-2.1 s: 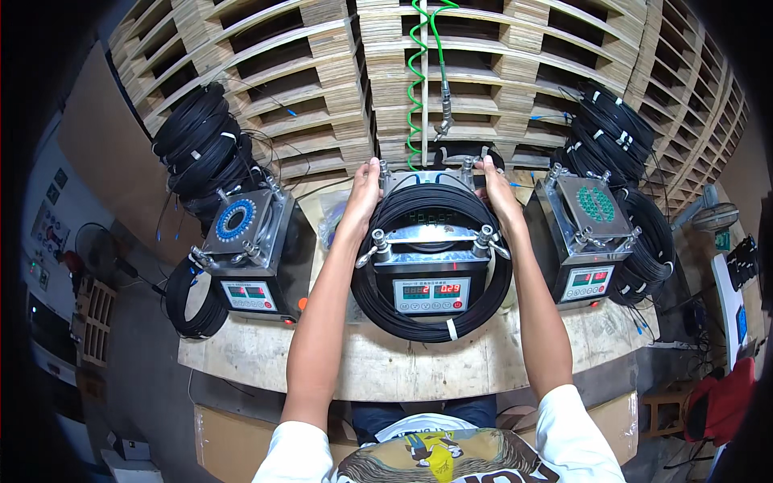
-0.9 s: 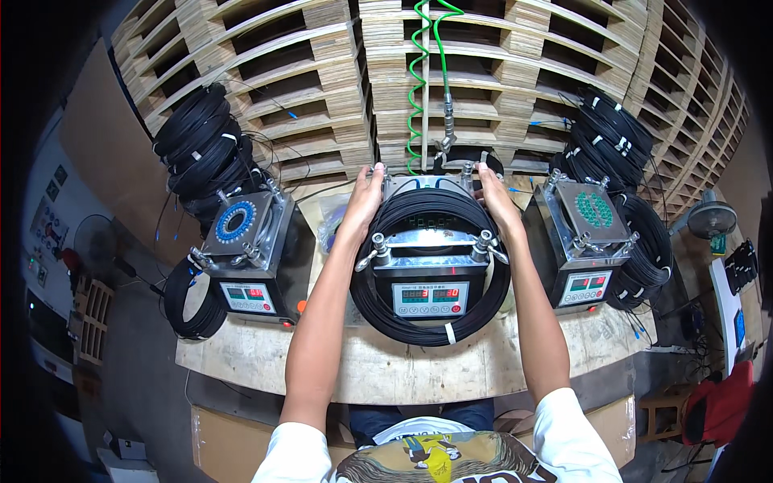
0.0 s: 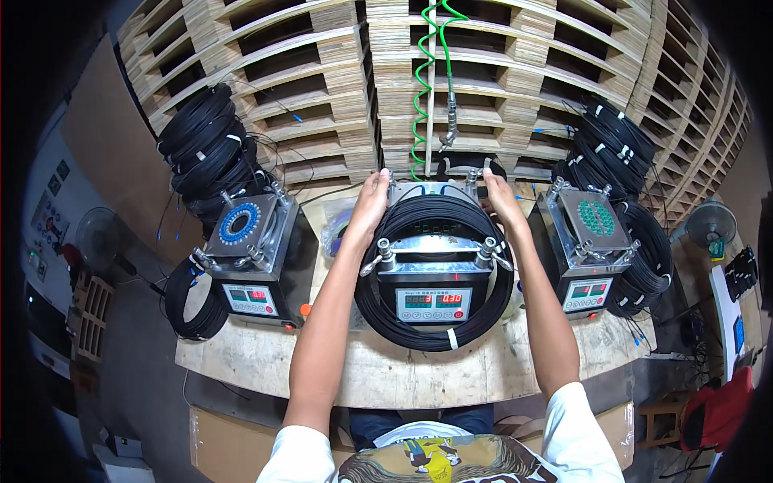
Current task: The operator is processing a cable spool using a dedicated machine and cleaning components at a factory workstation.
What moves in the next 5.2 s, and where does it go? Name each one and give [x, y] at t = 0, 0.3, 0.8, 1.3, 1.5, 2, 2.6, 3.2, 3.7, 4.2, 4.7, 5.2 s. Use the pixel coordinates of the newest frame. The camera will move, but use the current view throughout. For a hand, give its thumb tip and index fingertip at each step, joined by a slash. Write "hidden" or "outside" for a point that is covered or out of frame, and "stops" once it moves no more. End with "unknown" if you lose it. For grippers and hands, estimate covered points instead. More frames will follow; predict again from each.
metal clamp lever: [370, 267] [370, 267] [370, 267] [370, 267] [370, 267] [370, 267] [370, 267] [370, 267] [370, 267] [372, 259] [373, 263] [400, 257]
metal clamp lever: [487, 167] [487, 167] [490, 168] [474, 169] [455, 171] [455, 177] [455, 177] [455, 177] [455, 177] hidden hidden hidden
left hand: [386, 170]/[379, 176] [387, 171]/[385, 179] [391, 172]/[385, 180] [389, 174]/[376, 178] [391, 174]/[374, 178] [381, 173]/[378, 176] [371, 164]/[383, 173] [394, 153]/[402, 165] [377, 164]/[386, 167] [378, 263]/[373, 252] [369, 263]/[367, 268] [419, 257]/[399, 264]
right hand: [486, 167]/[481, 174] [473, 163]/[480, 179] [481, 165]/[482, 175] [462, 172]/[480, 165] [456, 169]/[457, 166] [480, 170]/[478, 162] [484, 188]/[482, 182] [484, 189]/[482, 182] [492, 190]/[488, 184] [513, 227]/[512, 213] [507, 259]/[511, 253] [496, 259]/[506, 259]

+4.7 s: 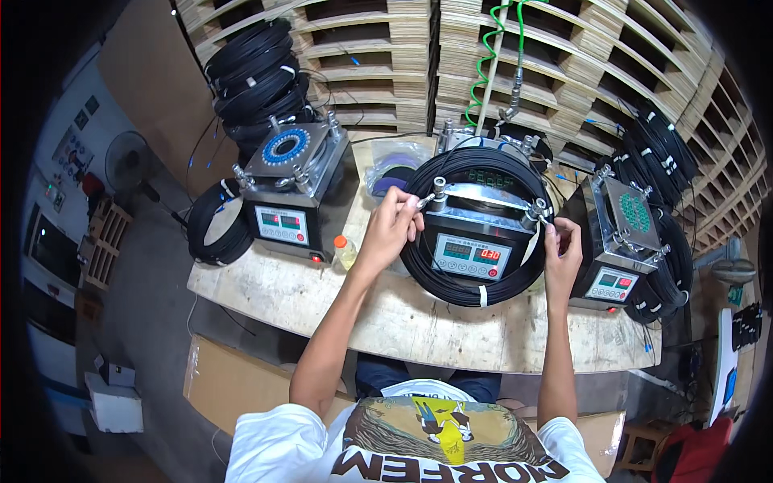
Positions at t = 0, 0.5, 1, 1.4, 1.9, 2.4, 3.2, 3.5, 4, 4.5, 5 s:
metal clamp lever: [422, 203] [450, 201] [453, 202] stops
metal clamp lever: [547, 226] [544, 225] [548, 228] [545, 229] [517, 214] stops
left hand: [418, 202]/[413, 207] [468, 205]/[447, 208] [448, 201]/[421, 159] [452, 203]/[428, 160] [457, 206]/[428, 160] [454, 180]/[439, 159] [482, 143]/[472, 131] [481, 154]/[472, 145] [484, 152]/[477, 147] [483, 150]/[475, 147] [480, 146]/[474, 147]
right hand: [550, 227]/[553, 222] [540, 224]/[549, 227] [536, 231]/[559, 220] [540, 232]/[551, 227] [502, 218]/[512, 216] [505, 151]/[500, 142] [504, 154]/[494, 149] stops

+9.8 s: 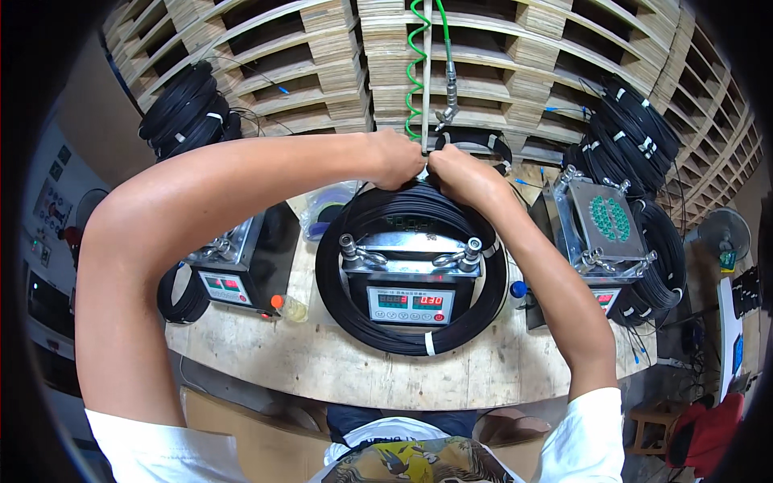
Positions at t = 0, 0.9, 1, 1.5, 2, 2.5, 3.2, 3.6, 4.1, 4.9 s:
left hand: [393, 177]/[394, 173] [394, 178]/[394, 175] [393, 177]/[393, 175] [397, 180]/[393, 177] [415, 182]/[392, 179] [402, 181]/[400, 175] [418, 166]/[400, 173] [412, 176]/[412, 174] [399, 178]/[400, 173] [398, 179]/[402, 176]

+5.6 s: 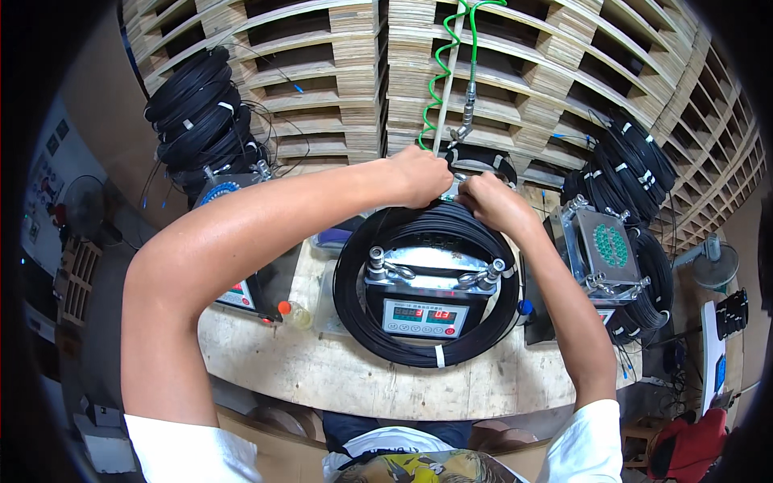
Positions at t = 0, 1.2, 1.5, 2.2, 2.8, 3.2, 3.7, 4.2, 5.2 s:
black cable coil: [426, 284] [426, 284] [426, 284] [426, 284] [430, 282] [428, 285] [428, 286] [433, 272] [425, 332]
left hand: [422, 194]/[424, 188] [429, 168]/[430, 167] [417, 173]/[417, 164] [358, 190]/[365, 145] [430, 182]/[426, 176] [440, 238]/[435, 194] [427, 223]/[434, 191] [435, 209]/[446, 174] [425, 273]/[437, 236]
right hand: [461, 200]/[466, 201] [458, 183]/[461, 180] [472, 182]/[466, 168] [504, 213]/[493, 199] [452, 193]/[438, 183] [449, 203]/[452, 195] [475, 240]/[455, 200] [481, 219]/[465, 180] [478, 276]/[456, 237]

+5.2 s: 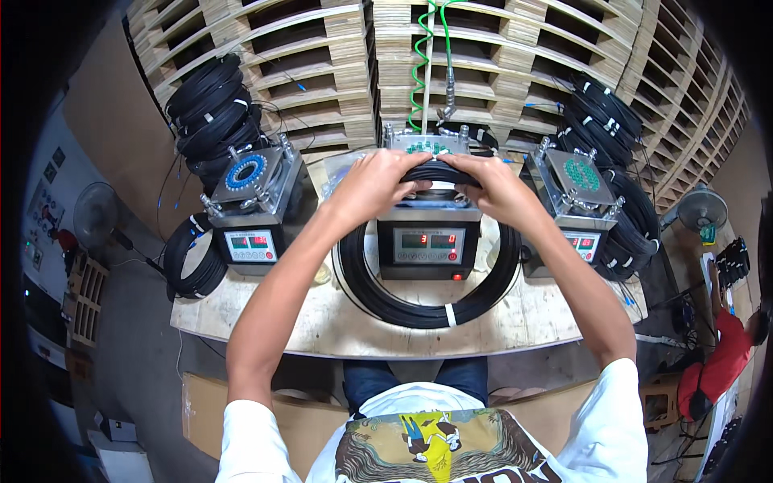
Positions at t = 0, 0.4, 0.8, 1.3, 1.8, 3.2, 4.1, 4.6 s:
black cable coil: [430, 245] [428, 224] [430, 214] [429, 208] [429, 227] [416, 346] [416, 337] [416, 337]
square metal plate with green sockets: [429, 161] [429, 161] [429, 161] [429, 161] [429, 161] [429, 161] [428, 162] [436, 111]
left hand: [423, 184]/[428, 156] [427, 164]/[432, 141] [432, 162]/[431, 140] [429, 166]/[427, 142] [417, 172]/[421, 140] [404, 297]/[398, 284] [387, 159]/[387, 156] [405, 142]/[405, 124]
right hand: [465, 188]/[443, 156] [454, 165]/[434, 137] [456, 162]/[439, 138] [454, 167]/[438, 140] [460, 174]/[434, 141] [434, 299]/[434, 284] [459, 144]/[462, 156] [473, 90]/[476, 95]

